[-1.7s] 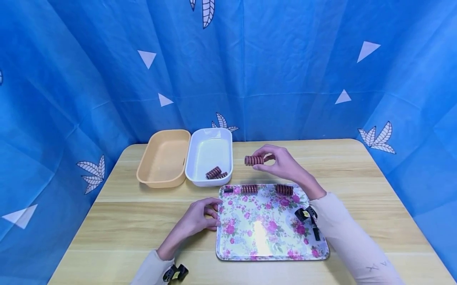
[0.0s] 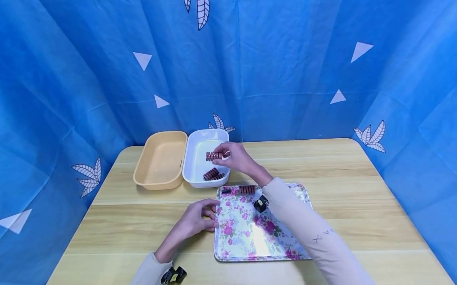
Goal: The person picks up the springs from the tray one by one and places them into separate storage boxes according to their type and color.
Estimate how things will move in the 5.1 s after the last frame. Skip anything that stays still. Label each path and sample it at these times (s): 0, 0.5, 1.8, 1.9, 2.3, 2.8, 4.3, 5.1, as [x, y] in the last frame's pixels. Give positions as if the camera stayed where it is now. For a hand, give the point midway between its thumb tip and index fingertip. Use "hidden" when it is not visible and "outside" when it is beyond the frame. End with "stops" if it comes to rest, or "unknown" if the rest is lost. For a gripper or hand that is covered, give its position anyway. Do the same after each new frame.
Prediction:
thick brown coil spring: [214, 157] [205, 160] [203, 170] [204, 169] [206, 160] [200, 149] stops
right hand: [210, 159] [202, 161] [198, 162] [199, 159] [206, 160] [211, 162] [226, 187] [223, 193]

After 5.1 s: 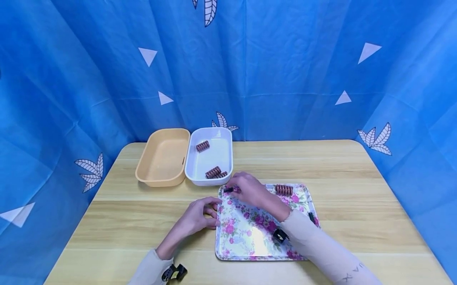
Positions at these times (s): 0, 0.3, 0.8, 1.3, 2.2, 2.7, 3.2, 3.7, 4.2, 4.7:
small dark spring: [228, 190] [229, 190] [229, 192] [229, 191] [232, 182] [227, 175] [223, 171] [215, 167] [203, 163] [202, 161]
right hand: [225, 192] [224, 193] [226, 195] [224, 194] [228, 184] [223, 177] [217, 172] [210, 169] [200, 164] [198, 162]

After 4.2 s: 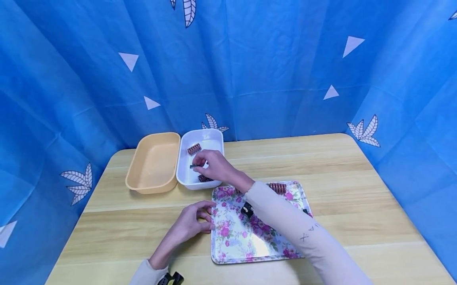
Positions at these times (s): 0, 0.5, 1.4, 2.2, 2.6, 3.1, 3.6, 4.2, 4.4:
small dark spring: [193, 166] [192, 165] [179, 163] [173, 163] [169, 177] hidden hidden hidden hidden
right hand: [190, 168] [188, 166] [175, 165] [171, 164] [168, 166] [172, 167] [179, 165] [192, 169] [197, 171]

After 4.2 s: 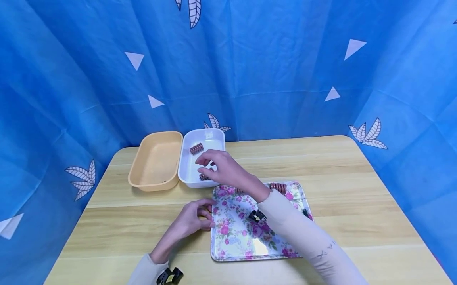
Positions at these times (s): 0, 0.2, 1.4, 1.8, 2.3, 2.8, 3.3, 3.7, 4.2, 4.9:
right hand: [194, 168] [199, 170] [242, 181] [260, 178] [268, 182] [276, 186] [275, 191] stops

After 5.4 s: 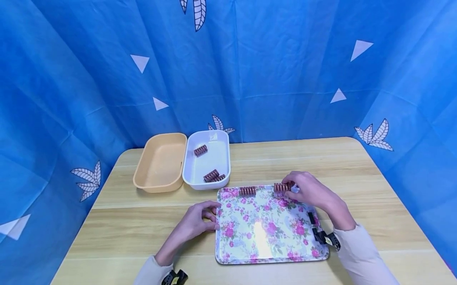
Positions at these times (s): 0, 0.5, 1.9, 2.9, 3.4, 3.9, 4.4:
thick brown coil spring: [282, 187] [278, 181] [267, 168] [251, 160] [242, 156] [232, 155] [228, 155]
right hand: [281, 189] [277, 183] [266, 170] [250, 162] [242, 158] [231, 157] [226, 156]

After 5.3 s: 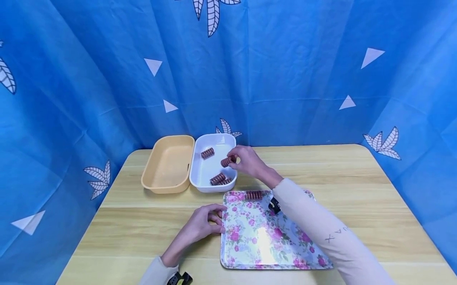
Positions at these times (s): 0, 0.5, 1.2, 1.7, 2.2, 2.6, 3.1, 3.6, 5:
thick brown coil spring: [227, 162] [223, 163] [221, 165] [217, 168] stops
right hand: [225, 161] [221, 164] [217, 165] [216, 162] [224, 163] [232, 165] [244, 172] [258, 181] [294, 214]

